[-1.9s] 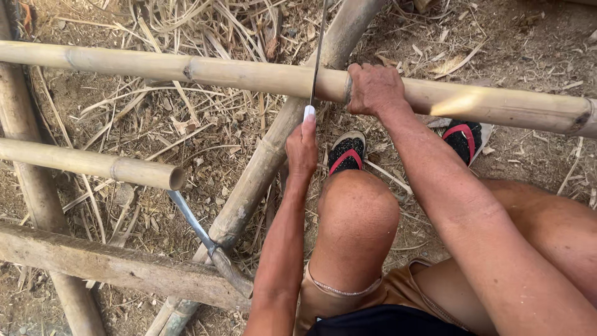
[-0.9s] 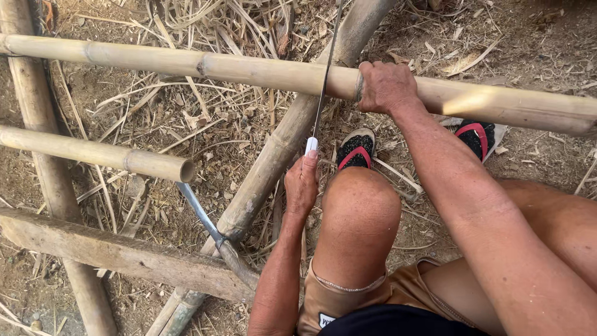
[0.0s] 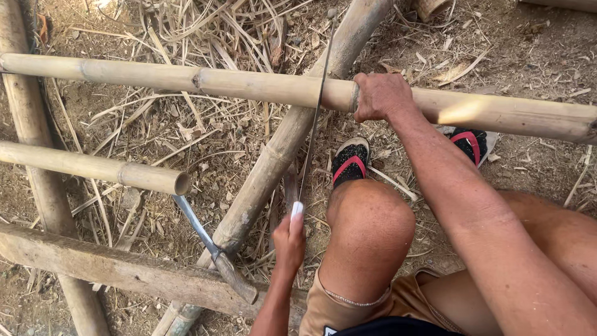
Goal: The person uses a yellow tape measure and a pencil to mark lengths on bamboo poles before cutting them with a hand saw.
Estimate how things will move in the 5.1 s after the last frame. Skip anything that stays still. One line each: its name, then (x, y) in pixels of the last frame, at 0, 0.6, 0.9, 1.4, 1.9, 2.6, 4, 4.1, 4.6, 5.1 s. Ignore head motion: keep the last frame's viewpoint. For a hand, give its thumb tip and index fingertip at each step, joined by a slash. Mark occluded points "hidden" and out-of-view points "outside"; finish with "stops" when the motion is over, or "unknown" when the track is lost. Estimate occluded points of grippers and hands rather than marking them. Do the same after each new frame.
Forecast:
hand saw with white handle: (312, 135) (302, 174) (322, 79) (305, 169) (323, 68) (322, 76) (319, 78) (318, 120) (316, 112) (307, 155)
long bamboo pole: (304, 91) (303, 82) (303, 89) (305, 81) (303, 89) (303, 86) (301, 84) (306, 87) (305, 80) (303, 79)
left hand: (297, 212)/(304, 218) (288, 252)/(299, 257) (310, 151)/(315, 168) (291, 243)/(302, 256) (311, 142)/(319, 161) (308, 149)/(315, 169) (307, 156)/(314, 174) (306, 193)/(311, 207) (311, 182)/(314, 197) (297, 227)/(303, 238)
right hand: (359, 119)/(364, 90) (356, 115)/(362, 84) (357, 121)/(364, 93) (357, 114)/(365, 84) (358, 118)/(363, 90) (356, 119)/(362, 88) (358, 104)/(364, 83) (357, 109)/(364, 85) (359, 106)/(364, 81) (360, 103)/(363, 81)

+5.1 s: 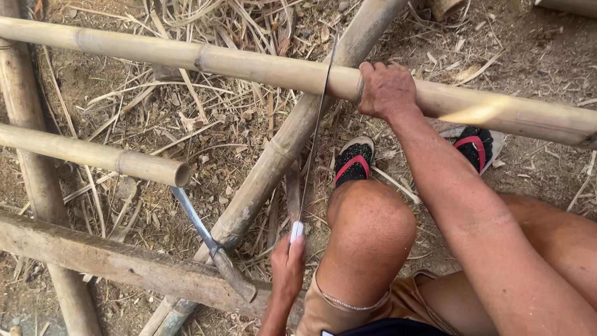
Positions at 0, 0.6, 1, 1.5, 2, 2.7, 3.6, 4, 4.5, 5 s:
hand saw with white handle: (312, 154) (330, 76) (306, 167) (329, 69) (335, 82) (325, 68) (330, 84) (316, 145) (330, 74) (315, 140)
long bamboo pole: (310, 77) (310, 87) (311, 76) (307, 87) (315, 97) (301, 90) (313, 79) (312, 77) (310, 79) (311, 74)
left hand: (299, 227)/(304, 238) (315, 149)/(319, 169) (294, 244)/(300, 254) (321, 133)/(324, 153) (329, 144)/(329, 157) (310, 137)/(315, 155) (316, 161)/(316, 167) (301, 221)/(308, 233) (317, 147)/(317, 160) (302, 213)/(308, 219)
right hand: (367, 103)/(371, 81) (365, 116)/(369, 91) (366, 114)/(365, 83) (364, 117)/(369, 87) (370, 118)/(377, 91) (365, 109)/(369, 92) (375, 108)/(380, 80) (372, 111)/(378, 82) (372, 111)/(377, 82) (373, 106)/(379, 79)

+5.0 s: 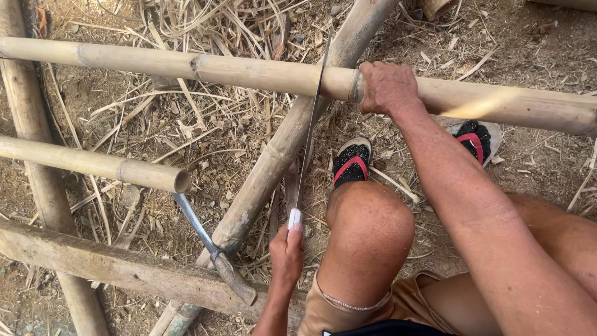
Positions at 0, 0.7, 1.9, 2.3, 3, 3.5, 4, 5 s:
hand saw with white handle: (308, 145) (303, 161) (320, 62) (317, 69) (310, 96) (311, 148) (317, 69) (307, 158)
long bamboo pole: (301, 79) (302, 79) (296, 89) (296, 91) (292, 100) (305, 81) (296, 80) (304, 77)
left hand: (297, 218)/(303, 224) (290, 238)/(298, 241) (303, 134)/(311, 155) (305, 139)/(312, 157) (298, 171)/(306, 189) (295, 229)/(302, 240) (302, 147)/(308, 167) (291, 233)/(300, 241)
right hand: (364, 109)/(369, 82) (364, 113)/(370, 82) (361, 118)/(364, 90) (359, 115)/(364, 93) (358, 119)/(362, 100) (372, 107)/(375, 82) (360, 111)/(365, 84) (370, 107)/(373, 77)

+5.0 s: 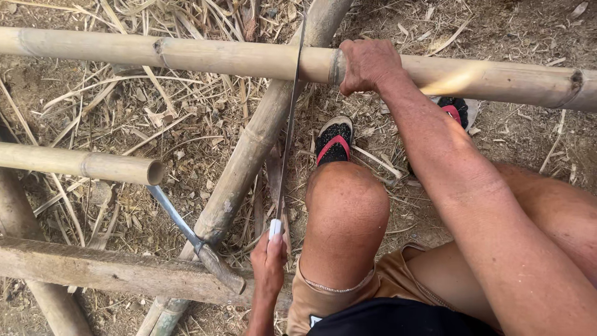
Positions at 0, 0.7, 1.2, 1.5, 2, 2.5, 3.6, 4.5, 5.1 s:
hand saw with white handle: (287, 147) (287, 122) (299, 59) (290, 111) (297, 65) (297, 63) (295, 92) (285, 139) (292, 46)
long bamboo pole: (279, 62) (275, 65) (276, 75) (274, 95) (277, 75) (278, 72) (279, 68) (274, 55) (272, 60)
left hand: (275, 226)/(285, 233) (275, 206)/(283, 220) (285, 138)/(293, 158) (277, 187)/(283, 207) (291, 144)/(295, 164) (293, 139)/(299, 152) (290, 167)/(297, 186) (278, 216)/(286, 227) (288, 124)/(296, 144)
right hand: (348, 92)/(350, 61) (343, 99)/(344, 68) (342, 106)/(343, 76) (339, 114)/(341, 91) (347, 92)/(348, 74) (344, 94)/(348, 68) (345, 86)/(349, 60) (343, 75)/(345, 51) (339, 74)/(342, 53)

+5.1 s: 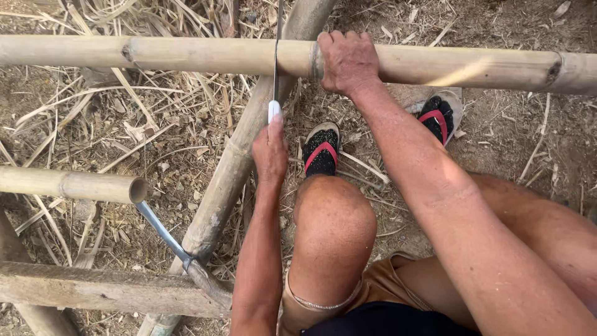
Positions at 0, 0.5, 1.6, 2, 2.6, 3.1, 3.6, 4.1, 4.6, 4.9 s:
hand saw with white handle: (277, 42) (271, 73) (272, 69) (275, 77) (269, 142) (274, 126) (285, 55) (276, 86) (274, 145) (279, 52)
long bamboo pole: (257, 57) (252, 56) (254, 65) (258, 61) (255, 56) (259, 46) (268, 41) (257, 44) (261, 44) (262, 47)
left hand: (276, 127)/(286, 146) (272, 152)/(281, 169) (272, 151)/(280, 169) (276, 157)/(285, 174) (262, 227)/(272, 243) (266, 211)/(278, 218) (282, 128)/(290, 150) (273, 164)/(281, 181) (267, 230)/(278, 235) (276, 121)/(285, 140)
right hand: (329, 69)/(331, 47) (330, 63)/(327, 41) (329, 65)/(331, 51) (328, 65)/(329, 47) (326, 57)/(324, 37) (329, 60)/(332, 35) (340, 67)/(336, 31) (334, 67)/(332, 36) (333, 72)/(335, 35) (335, 73)/(335, 42)

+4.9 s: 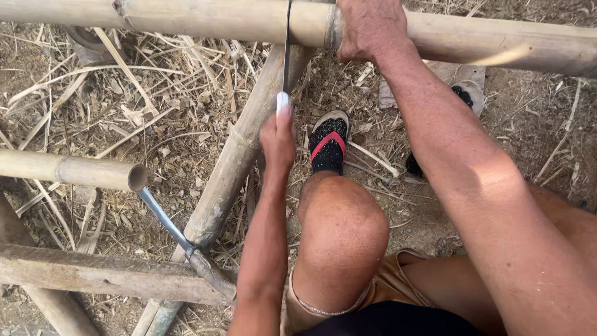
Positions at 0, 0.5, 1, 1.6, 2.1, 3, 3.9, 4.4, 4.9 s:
hand saw with white handle: (287, 28) (274, 137) (287, 50) outside (275, 66) outside (288, 11) (281, 15) (294, 48)
long bamboo pole: (267, 21) (261, 14) (267, 14) (271, 11) (255, 15) (264, 14) (266, 24) (257, 43) (273, 23)
left hand: (282, 107)/(291, 128) (264, 227)/(274, 232) (278, 140)/(287, 159) (286, 75)/(295, 105) (274, 153)/(280, 166) (283, 77)/(294, 105) (287, 89)/(296, 112) (274, 102)/(287, 118) (286, 133)/(294, 147)
right hand: (348, 53)/(350, 17) (343, 52)/(345, 9) (348, 48)/(350, 6) (348, 51)/(351, 9) (341, 49)/(340, 4) (349, 35)/outside (333, 55)/(335, 9) (321, 69)/(319, 39) (333, 68)/(333, 27)

